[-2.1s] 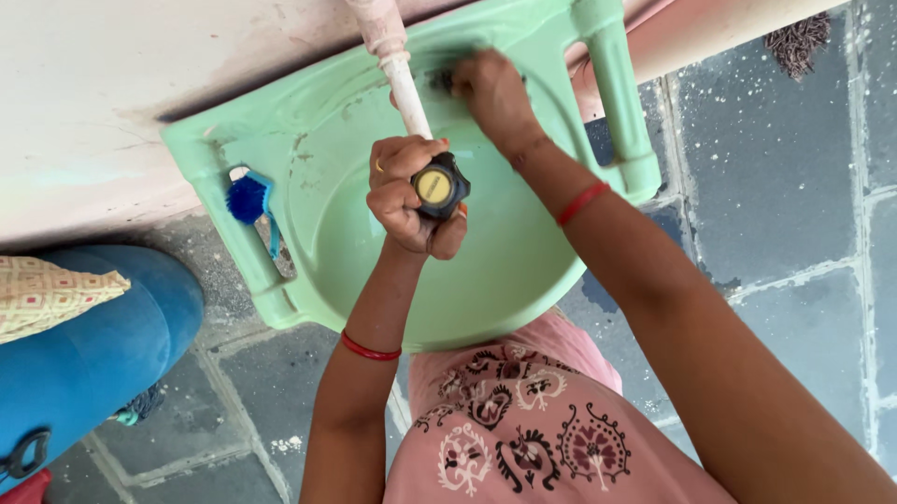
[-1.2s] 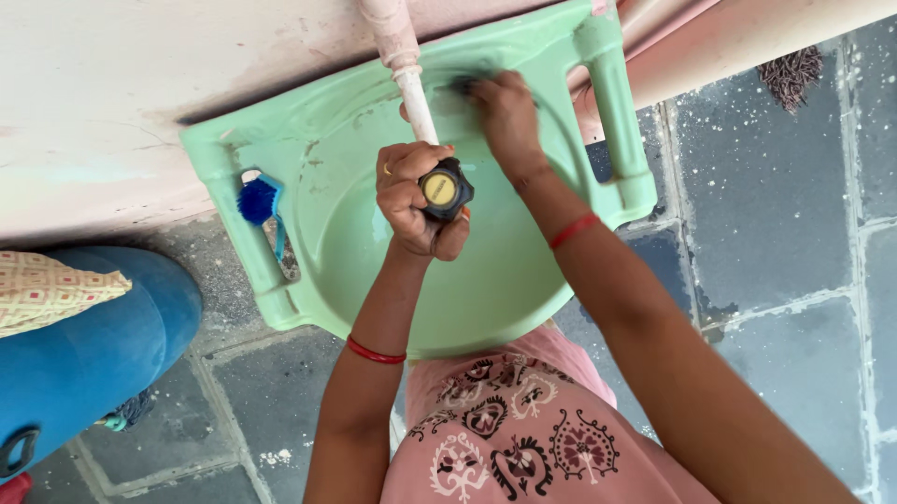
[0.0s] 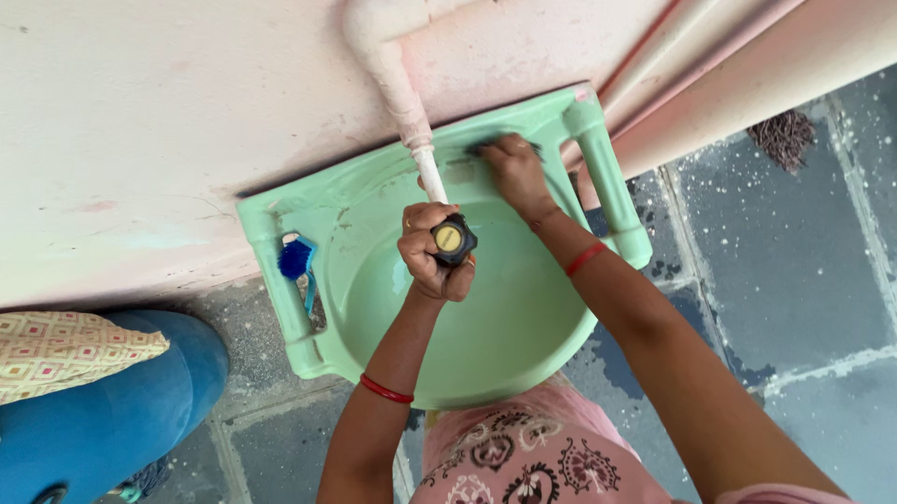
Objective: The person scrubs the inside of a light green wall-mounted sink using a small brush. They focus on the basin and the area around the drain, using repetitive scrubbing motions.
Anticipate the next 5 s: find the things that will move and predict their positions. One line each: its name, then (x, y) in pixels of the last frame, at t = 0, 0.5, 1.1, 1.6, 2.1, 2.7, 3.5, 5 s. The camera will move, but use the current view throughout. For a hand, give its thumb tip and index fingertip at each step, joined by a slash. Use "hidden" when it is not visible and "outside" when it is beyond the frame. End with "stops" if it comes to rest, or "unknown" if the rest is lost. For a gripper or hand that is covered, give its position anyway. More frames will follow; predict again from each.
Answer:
dark steel wool scrubber: (485, 148) (455, 155) (474, 148) (471, 148) (472, 162) (475, 150) (447, 146) (439, 136)
left hand: (462, 249)/(432, 243) (464, 253)/(433, 243) (462, 252)/(431, 247) (464, 249)/(430, 245) (463, 253)/(429, 250) (462, 253)/(429, 248) (466, 252)/(434, 247) (483, 232)/(453, 212)
right hand: (488, 164)/(479, 154) (456, 169)/(449, 159) (478, 164)/(477, 155) (477, 160)/(471, 150) (433, 175)/(431, 170) (471, 166)/(474, 155) (451, 171)/(451, 151) (439, 162)/(438, 143)

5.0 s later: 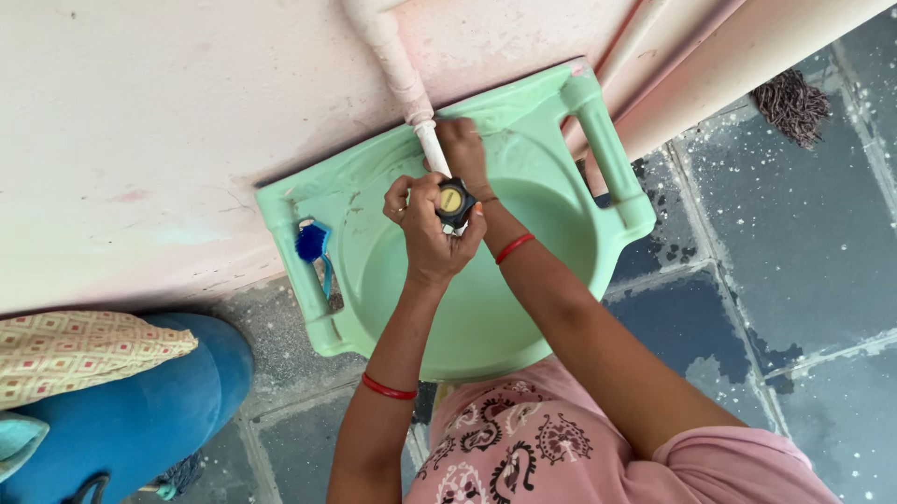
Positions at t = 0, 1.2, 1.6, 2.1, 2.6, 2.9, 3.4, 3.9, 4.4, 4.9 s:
dark steel wool scrubber: (440, 122) (434, 117) (438, 118) (479, 154) (467, 152) (476, 163) (467, 148) (477, 170) (471, 144) (471, 158)
left hand: (478, 210)/(448, 190) (477, 217)/(440, 209) (473, 215)/(437, 207) (470, 214)/(434, 205) (477, 222)/(443, 221) (478, 220)/(445, 216) stops
right hand: (441, 148)/(439, 129) (432, 141)/(430, 128) (437, 140)/(434, 124) (500, 164)/(489, 160) (484, 159)/(475, 158) (492, 164)/(487, 165) (481, 150)/(477, 143) (492, 168)/(488, 169) (484, 148)/(482, 150) (482, 161)/(478, 160)

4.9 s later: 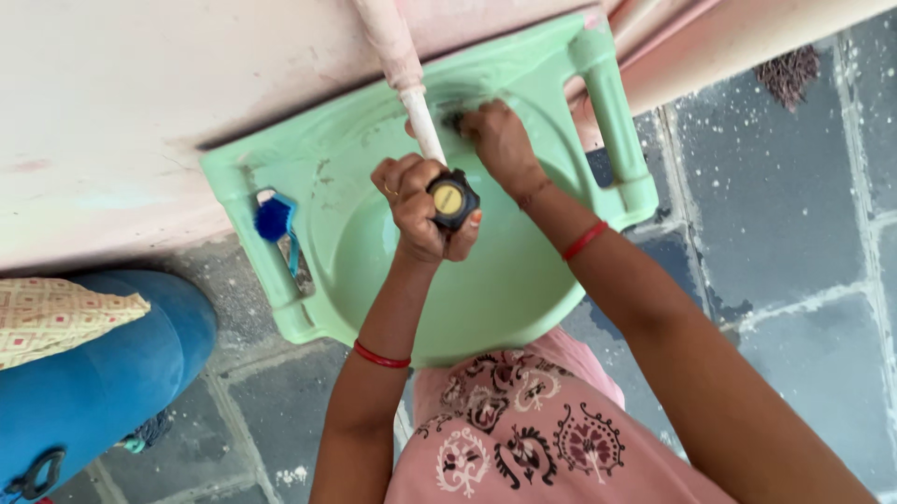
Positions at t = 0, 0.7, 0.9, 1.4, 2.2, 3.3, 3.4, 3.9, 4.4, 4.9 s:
dark steel wool scrubber: (457, 123) (484, 133) (485, 101) (479, 135) (479, 98) (486, 95) (480, 117) (481, 90) (495, 86) (476, 85)
right hand: (470, 127)/(465, 126) (502, 136)/(496, 133) (499, 113)/(495, 112) (495, 135)/(489, 136) (491, 109)/(487, 108) (502, 111)/(496, 111) (498, 125)/(488, 121) (499, 105)/(490, 101) (502, 97)/(494, 94) (490, 93)/(475, 87)

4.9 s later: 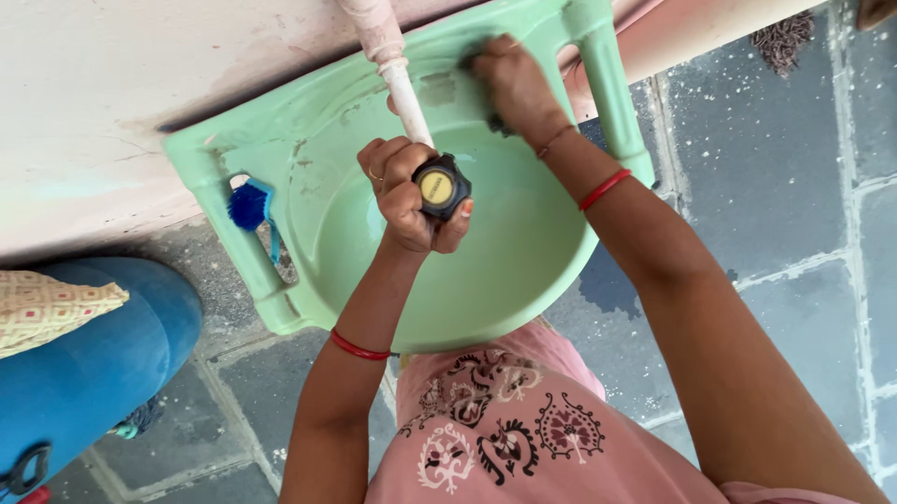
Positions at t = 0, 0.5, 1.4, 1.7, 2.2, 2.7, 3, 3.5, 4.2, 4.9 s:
dark steel wool scrubber: (474, 66) (492, 57) (489, 69) (490, 67) (468, 74) (489, 54) (468, 60) (487, 66) (481, 62) (493, 57)
right hand: (487, 74)/(473, 68) (503, 66)/(500, 61) (498, 78)/(494, 77) (503, 74)/(498, 72) (486, 79)/(479, 78) (497, 67)/(496, 66) (482, 68)/(480, 68) (500, 72)/(494, 74) (495, 75)/(492, 74) (508, 68)/(506, 69)

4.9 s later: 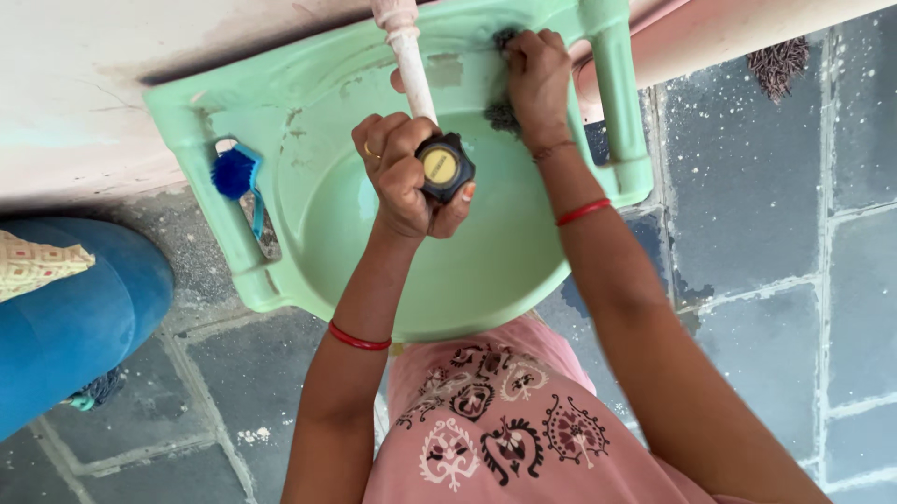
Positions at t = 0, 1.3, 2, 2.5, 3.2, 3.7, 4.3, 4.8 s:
dark steel wool scrubber: (506, 42) (517, 39) (516, 48) (485, 49) (516, 64) (518, 64) (515, 34) (458, 90)
right hand: (521, 54)/(518, 55) (524, 47)/(531, 39) (525, 56)/(540, 41) (487, 56)/(496, 45) (526, 79)/(527, 69) (526, 83)/(515, 77) (512, 58)/(510, 50) (474, 92)/(461, 82)

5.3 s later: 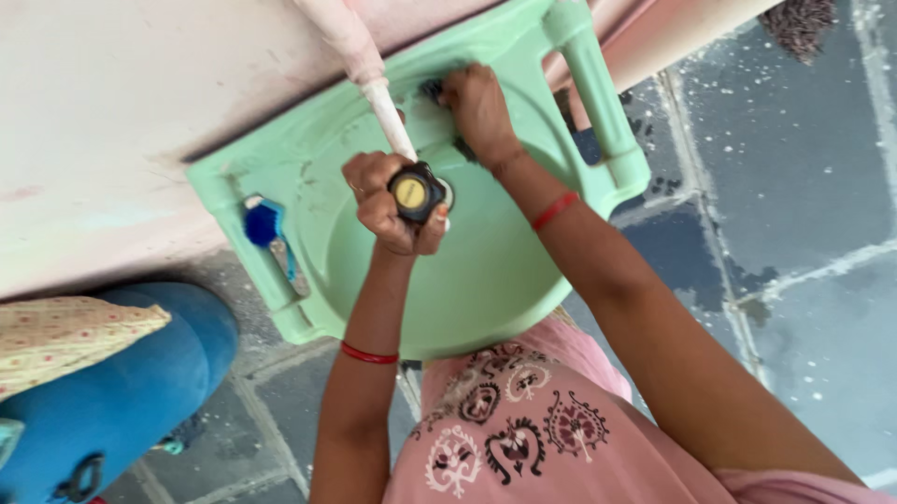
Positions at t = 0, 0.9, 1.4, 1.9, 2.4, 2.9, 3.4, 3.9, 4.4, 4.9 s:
dark steel wool scrubber: (436, 91) (467, 217) (343, 134) (336, 147) (336, 154) (332, 162) (333, 194) (330, 194) (322, 171) (322, 150)
small blue brush: (262, 225) (262, 225) (281, 207) (287, 209) (286, 208) (289, 214) (293, 208) (290, 210) stops
left hand: (442, 199)/(395, 193) (394, 232)/(341, 223) (286, 288)/(280, 281) (283, 268)/(274, 258) (285, 270)/(280, 261) (290, 267)/(284, 260) (293, 268)/(286, 264) (297, 270)/(288, 266) (287, 274)/(279, 271) (294, 272)/(287, 269)
right hand: (451, 97)/(449, 94) (453, 156)/(461, 144) (346, 138)/(347, 134) (351, 162)/(340, 157) (344, 170)/(343, 169) (344, 171)/(337, 169) (343, 208)/(335, 205) (335, 201)/(327, 195) (334, 188)/(324, 177) (336, 165)/(328, 161)

